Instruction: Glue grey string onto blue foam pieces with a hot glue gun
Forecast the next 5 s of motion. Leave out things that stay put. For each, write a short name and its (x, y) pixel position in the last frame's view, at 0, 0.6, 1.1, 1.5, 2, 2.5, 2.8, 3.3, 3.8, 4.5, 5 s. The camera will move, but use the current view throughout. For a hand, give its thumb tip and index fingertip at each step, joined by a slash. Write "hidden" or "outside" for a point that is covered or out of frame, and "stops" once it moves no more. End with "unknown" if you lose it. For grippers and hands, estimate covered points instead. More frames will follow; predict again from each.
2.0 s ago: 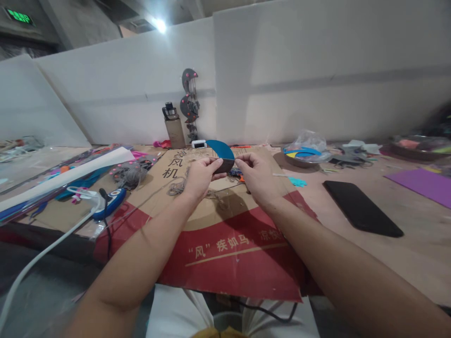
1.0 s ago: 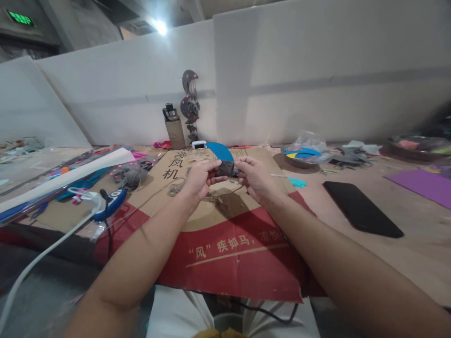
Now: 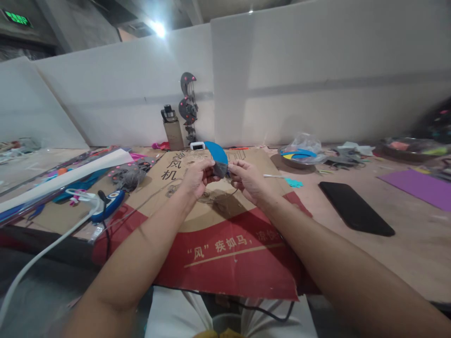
blue foam crescent with grey string wrapping: (218, 157) (221, 158) (220, 159) (226, 158) (227, 159) (230, 158) (231, 158) (230, 158) (187, 141) (181, 139) (194, 144)
blue hot glue gun: (235, 175) (235, 175) (235, 175) (235, 175) (235, 175) (235, 175) (235, 175) (235, 175) (235, 175) (241, 176) (253, 151)
loose grey string: (173, 191) (173, 190) (172, 191) (181, 187) (183, 187) (182, 187) (182, 186) (181, 187) (190, 185) (190, 188) (194, 191)
left hand: (215, 162)/(214, 163) (218, 162)/(217, 163) (217, 162)/(215, 164) (229, 171)/(221, 165) (230, 173)/(224, 169) (229, 170)/(225, 167) (227, 166)/(224, 164) (224, 161)/(219, 164) (182, 146)/(182, 146) (176, 143)/(177, 146) (191, 150)/(187, 150)
right hand: (227, 164)/(232, 167) (229, 163)/(234, 166) (227, 165)/(232, 168) (233, 163)/(235, 168) (230, 164)/(231, 168) (229, 165)/(229, 164) (229, 166)/(225, 164) (227, 167)/(223, 165) (216, 177)/(211, 177) (239, 178)/(247, 182) (247, 165)/(248, 161)

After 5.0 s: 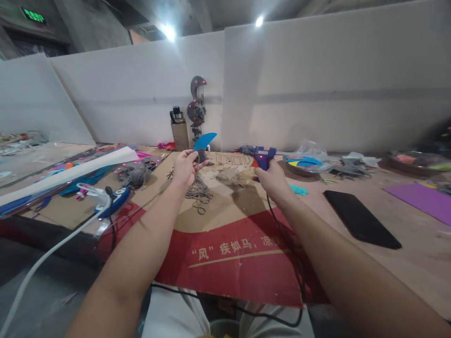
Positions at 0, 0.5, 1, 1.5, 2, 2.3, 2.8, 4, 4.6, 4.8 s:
blue foam crescent with grey string wrapping: (202, 146) (216, 151) (221, 152) (221, 153) (218, 151) (216, 151) (214, 150) (230, 154) stops
blue hot glue gun: (261, 155) (243, 160) (238, 164) (237, 165) (239, 164) (240, 164) hidden (258, 181) stops
loose grey string: (199, 192) (202, 195) (203, 195) (203, 196) (202, 195) (202, 195) (203, 196) (185, 190) stops
left hand: (199, 151)/(196, 151) (212, 158)/(209, 157) (215, 159)/(211, 159) (214, 158)/(211, 159) (211, 157)/(208, 157) (211, 156)/(207, 156) (208, 156)/(205, 155) (225, 161)/(221, 160) stops
right hand: (254, 169)/(254, 165) (233, 173)/(232, 169) (232, 175)/(232, 167) (232, 175)/(232, 170) (234, 174)/(234, 168) (235, 174)/(234, 166) unknown

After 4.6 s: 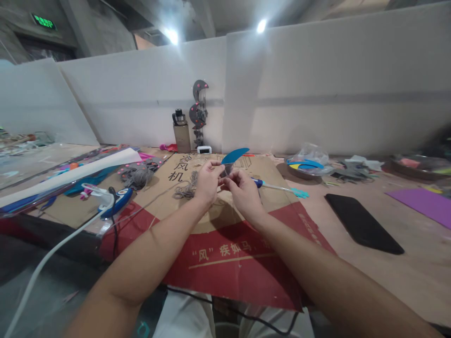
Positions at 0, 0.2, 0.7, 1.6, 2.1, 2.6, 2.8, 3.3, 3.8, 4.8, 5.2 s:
blue foam crescent with grey string wrapping: (232, 158) (234, 158) (231, 158) (237, 163) stops
right hand: (226, 178)/(229, 180) (225, 180)/(228, 182) (231, 175)/(235, 176) (242, 167)/(240, 170) (243, 166)/(242, 171) (242, 168)/(242, 174) (242, 168)/(242, 174) (236, 171)/(238, 171) (241, 167)/(242, 173) (240, 167)/(245, 171) (240, 167)/(245, 171)

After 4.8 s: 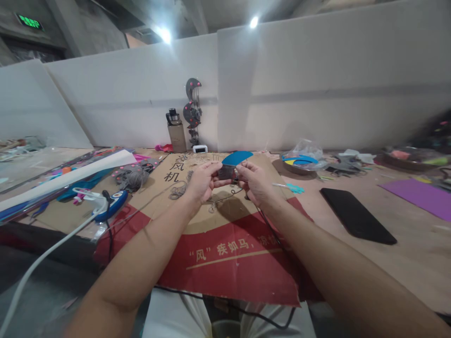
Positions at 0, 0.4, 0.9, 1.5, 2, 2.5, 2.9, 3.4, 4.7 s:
blue foam crescent with grey string wrapping: (233, 162) (232, 163) (232, 162) (232, 162) (228, 166) (219, 163) (221, 164) (226, 164) (161, 150)
loose grey string: (179, 192) (179, 192) (178, 191) (179, 191) (184, 190) (181, 191) (181, 191) (182, 190) (190, 189)
left hand: (223, 164)/(222, 164) (221, 165)/(223, 164) (222, 162)/(222, 165) (223, 163)/(220, 166) (234, 175)/(233, 175) (225, 168)/(224, 168) (225, 168)/(224, 169) (229, 170)/(224, 172) (164, 153)/(161, 154)
right hand: (235, 165)/(240, 169) (235, 165)/(240, 169) (234, 165)/(238, 169) (232, 167)/(235, 171) (232, 169)/(229, 171) (232, 171)/(235, 166) (235, 166)/(233, 166) (236, 166)/(237, 171) (204, 223)/(202, 232)

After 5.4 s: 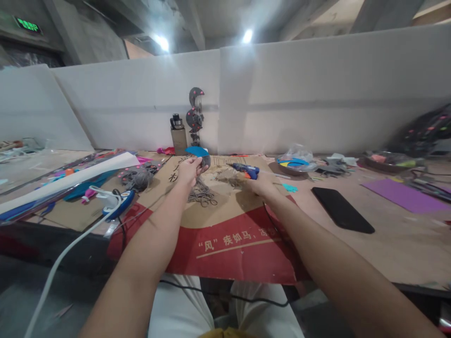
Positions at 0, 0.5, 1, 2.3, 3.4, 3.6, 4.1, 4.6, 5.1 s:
blue foam crescent with grey string wrapping: (201, 154) (205, 157) (209, 158) (212, 157) (211, 155) (211, 156) (213, 154) (215, 152) (221, 156)
blue hot glue gun: (247, 171) (240, 161) (236, 167) (237, 167) (243, 163) (245, 163) (240, 174) (256, 176) (256, 176)
left hand: (202, 158)/(201, 159) (209, 161)/(206, 164) (214, 164)/(210, 165) (213, 163)/(211, 164) (211, 160)/(209, 161) (212, 161)/(208, 161) (214, 161)/(211, 161) (216, 159)/(212, 158) (219, 160)/(216, 159)
right hand: (244, 181)/(246, 179) (234, 174)/(233, 167) (230, 178)/(230, 173) (232, 177)/(233, 170) (235, 174)/(238, 177) (238, 172)/(240, 171) (241, 170)/(248, 171) (221, 162)/(224, 161) (231, 161)/(230, 161)

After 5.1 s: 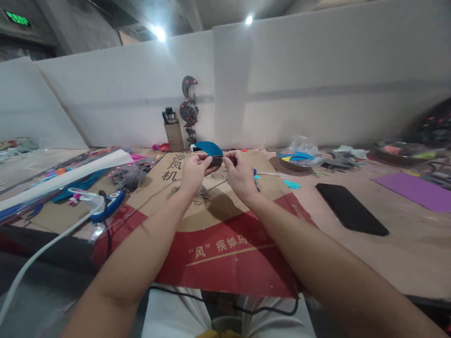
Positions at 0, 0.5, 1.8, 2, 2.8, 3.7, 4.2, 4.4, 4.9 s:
left hand: (212, 156)/(209, 156) (215, 160)/(213, 159) (212, 159)/(211, 159) (213, 159)/(212, 160) (213, 159)/(211, 158) (211, 159)/(208, 159) (211, 160)/(211, 161) (211, 161)/(212, 162) (213, 163)/(215, 164)

